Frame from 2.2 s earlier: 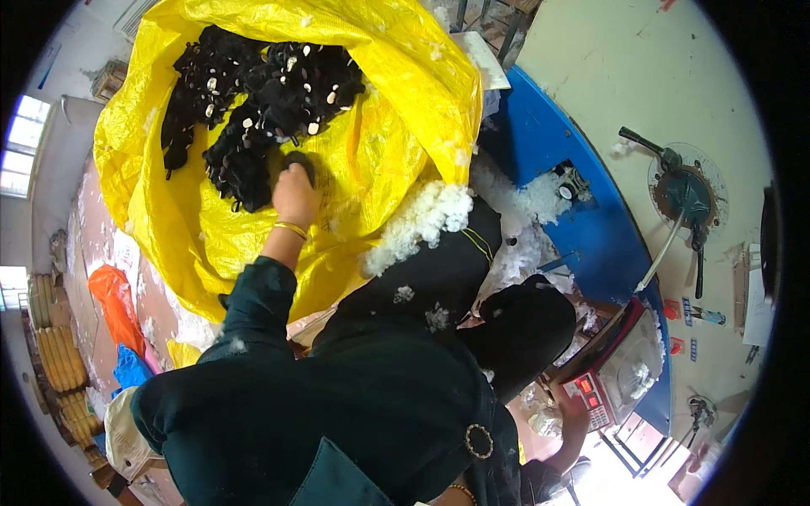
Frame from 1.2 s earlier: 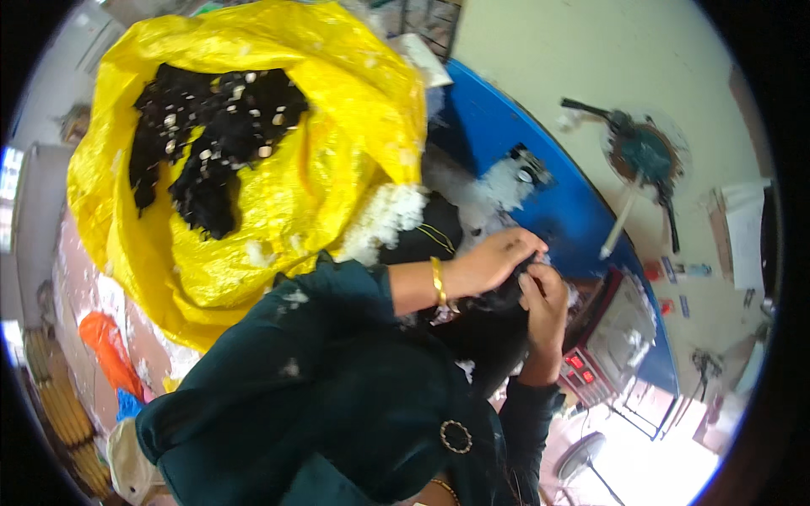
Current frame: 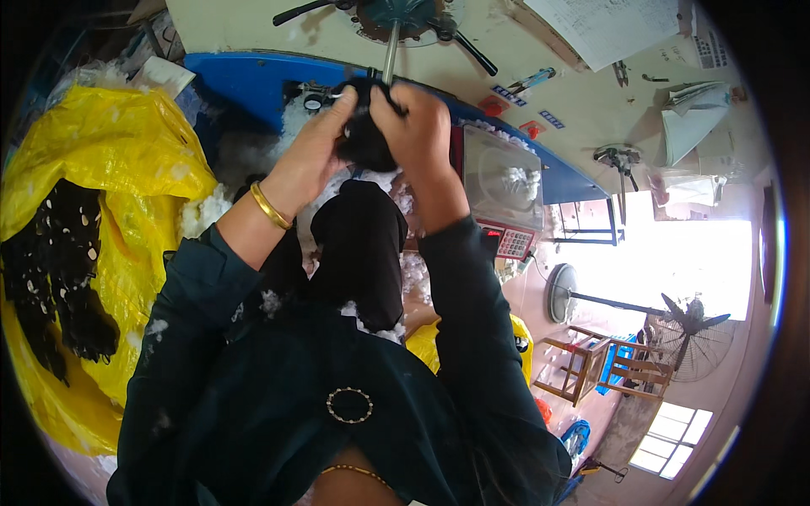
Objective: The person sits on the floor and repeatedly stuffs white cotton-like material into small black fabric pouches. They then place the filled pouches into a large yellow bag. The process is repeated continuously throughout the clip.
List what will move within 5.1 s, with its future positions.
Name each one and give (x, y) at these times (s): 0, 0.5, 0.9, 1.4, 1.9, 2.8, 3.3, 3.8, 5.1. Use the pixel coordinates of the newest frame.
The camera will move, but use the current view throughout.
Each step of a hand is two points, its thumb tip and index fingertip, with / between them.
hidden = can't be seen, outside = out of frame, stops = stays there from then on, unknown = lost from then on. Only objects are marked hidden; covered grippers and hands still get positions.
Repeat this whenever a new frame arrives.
black plush toy: (366, 124) (378, 98) (373, 78) (355, 112) (364, 127) (369, 106) (365, 125) (378, 143) (353, 139)
left hand: (350, 100)/(361, 120) (386, 138)/(362, 115) (343, 75)/(346, 98) (367, 141)/(359, 129) (335, 113)/(354, 111) (365, 136)/(362, 124) (334, 114)/(344, 97) (370, 137)/(355, 120) (346, 126)/(346, 117)
right hand: (373, 100)/(399, 118) (386, 61)/(400, 72) (384, 45)/(398, 60) (379, 78)/(394, 93) (383, 86)/(401, 103) (383, 81)/(396, 96) (389, 96)/(405, 120) (367, 152)/(398, 101) (378, 118)/(376, 95)

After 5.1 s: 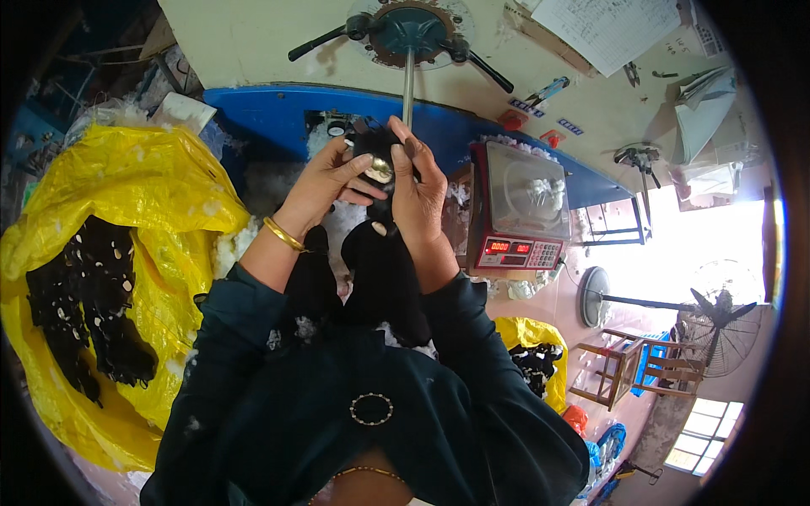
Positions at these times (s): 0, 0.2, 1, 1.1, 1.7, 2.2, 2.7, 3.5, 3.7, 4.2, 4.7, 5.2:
black plush toy: (378, 171) (414, 156) (527, 303) hidden hidden hidden hidden hidden hidden hidden hidden hidden
black plush toy: hidden hidden (100, 294) (98, 284) (195, 253) (315, 225) (324, 226) (402, 108) (400, 132) (388, 113) (388, 113) (398, 145)
left hand: (370, 158)/(368, 148) (410, 134)/(401, 137) (169, 236)/(155, 235) (119, 267)/(100, 281) (201, 265)/(190, 245) (332, 280)/(307, 193) (327, 210)/(330, 186) (408, 151)/(389, 134) (404, 174)/(385, 151) (411, 149)/(404, 155) (403, 112)/(406, 117) (391, 164)/(378, 163)
right hand: (400, 149)/(395, 126) (439, 100)/(420, 92) (508, 277)/(507, 253) (526, 295)/(528, 275) (308, 259)/(288, 237) (336, 216)/(346, 210) (338, 229)/(349, 221) (400, 70)/(421, 78) (400, 98)/(419, 110) (403, 70)/(411, 83) (398, 74)/(407, 88) (399, 117)/(420, 135)

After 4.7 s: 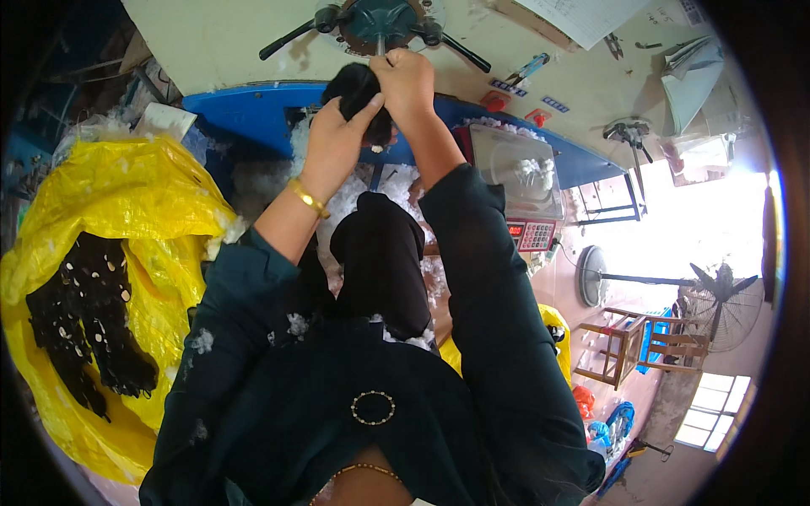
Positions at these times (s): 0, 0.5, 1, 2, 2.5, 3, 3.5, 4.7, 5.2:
black plush toy: (362, 101) (373, 135) (364, 148) (380, 150) (385, 147) (376, 157) (390, 153) (503, 184) (394, 210)
left hand: (378, 99)/(382, 104) (370, 152)/(356, 153) (380, 165)/(369, 153) (373, 159)/(353, 145) (400, 145)/(374, 131) (367, 153)/(357, 131) (382, 116)/(370, 116) (302, 222)/(309, 222) (337, 240)/(330, 214)
right hand: (372, 62)/(383, 76) (375, 104)/(399, 121) (376, 102)/(396, 117) (362, 153)/(371, 118) (406, 97)/(396, 93) (397, 134)/(392, 116) (406, 92)/(392, 91) (564, 189)/(566, 204) (400, 214)/(400, 172)

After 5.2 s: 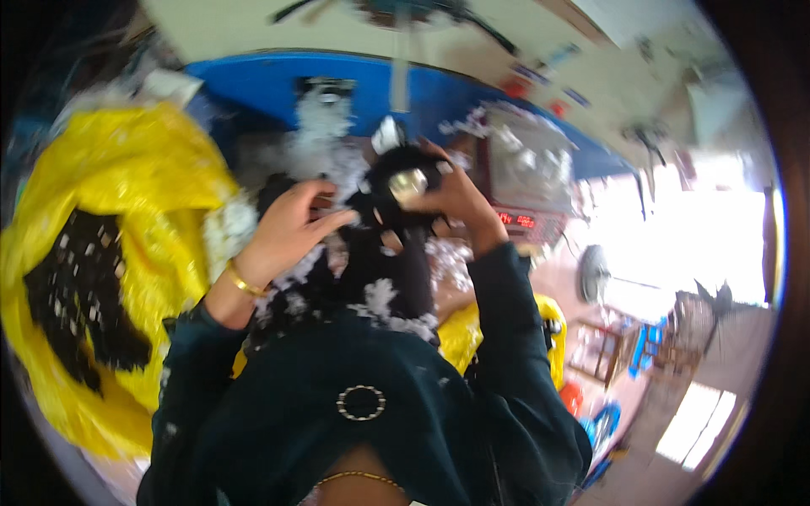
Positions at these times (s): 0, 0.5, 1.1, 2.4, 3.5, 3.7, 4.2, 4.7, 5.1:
black plush toy: (405, 192) (497, 227) hidden hidden hidden hidden hidden hidden hidden
black plush toy: hidden hidden (137, 235) (338, 186) (380, 84) (376, 77) (376, 70) (392, 113) (388, 102)
left hand: (345, 221)/(338, 193) (184, 197)/(165, 191) (143, 249)/(137, 237) (325, 152)/(346, 136) (358, 89)/(368, 113) (398, 117)/(391, 118) (399, 74)/(380, 95) (376, 120)/(376, 116) (396, 136)/(387, 122)
right hand: (412, 197)/(415, 153) (495, 246)/(502, 210) (369, 225)/(353, 203) (345, 211)/(357, 188) (393, 52)/(412, 67) (393, 35)/(406, 45) (393, 38)/(406, 51) (397, 87)/(413, 99) (402, 81)/(414, 93)

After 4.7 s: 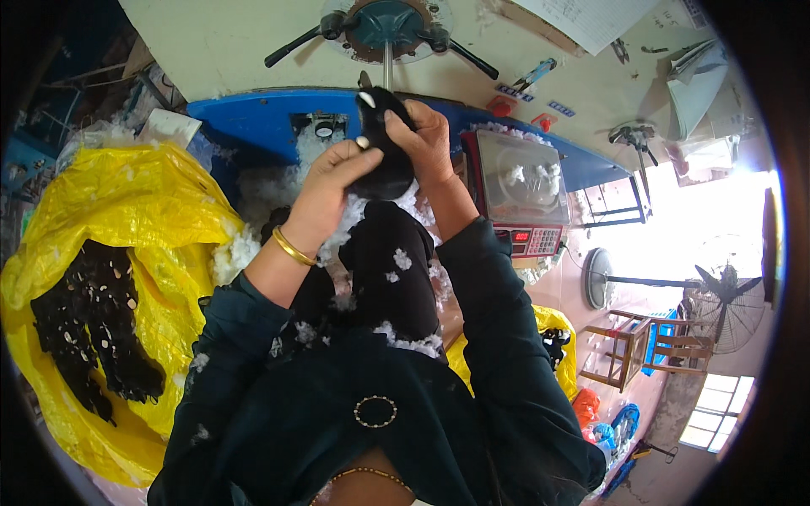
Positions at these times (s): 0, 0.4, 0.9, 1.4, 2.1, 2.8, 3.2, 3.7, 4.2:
black plush toy: (382, 145) (378, 134) (373, 147) (396, 164) (404, 152) (363, 172) (396, 156) (410, 209) (401, 237)
left hand: (368, 154)/(367, 150) (388, 166)/(378, 154) (352, 146)/(355, 128) (377, 162)/(362, 142) (405, 138)/(384, 131) (357, 150)/(361, 149) (391, 122)/(396, 126) (367, 195)/(372, 192) (356, 245)/(352, 224)
right hand: (385, 119)/(401, 130) (389, 113)/(401, 124) (384, 120)/(402, 135) (388, 153)/(400, 135) (421, 96)/(404, 98) (393, 135)/(383, 118) (415, 99)/(411, 92) (406, 216)/(424, 156) (403, 224)/(405, 198)

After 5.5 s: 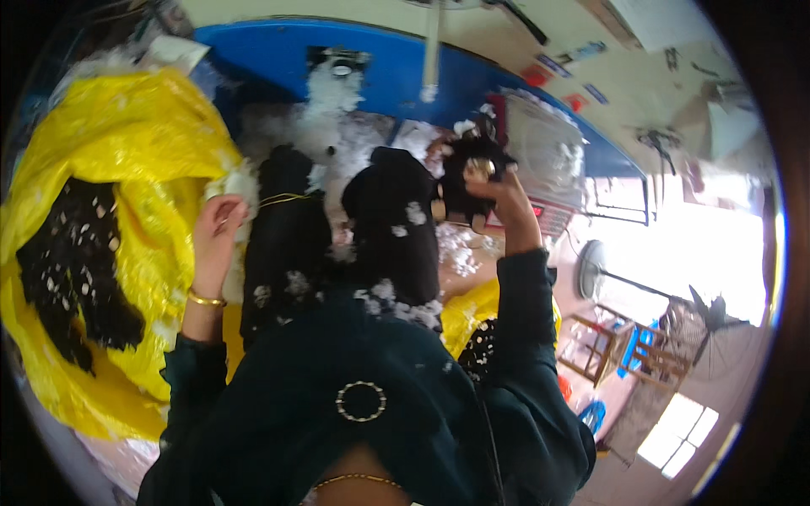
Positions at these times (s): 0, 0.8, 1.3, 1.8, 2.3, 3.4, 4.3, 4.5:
black plush toy: (471, 180) (503, 207) hidden hidden hidden hidden hidden hidden
black plush toy: hidden hidden (106, 261) (258, 167) (334, 159) (345, 181) (411, 68) (398, 91)
small white stuffing tuft: (235, 190) (335, 133) (240, 138) hidden hidden hidden hidden hidden
left hand: (250, 208)/(248, 200) (293, 160)/(288, 141) (113, 257)/(101, 266) (248, 162)/(249, 162) (328, 160)/(316, 154) (325, 147)/(331, 146) (413, 125)/(391, 98) (381, 91)/(385, 101)
right hand: (470, 185)/(465, 156) (458, 205)/(457, 184) (554, 280)/(554, 269) (273, 187)/(282, 155) (351, 156)/(355, 148) (361, 189)/(371, 182) (417, 32)/(432, 45) (415, 48)/(435, 67)

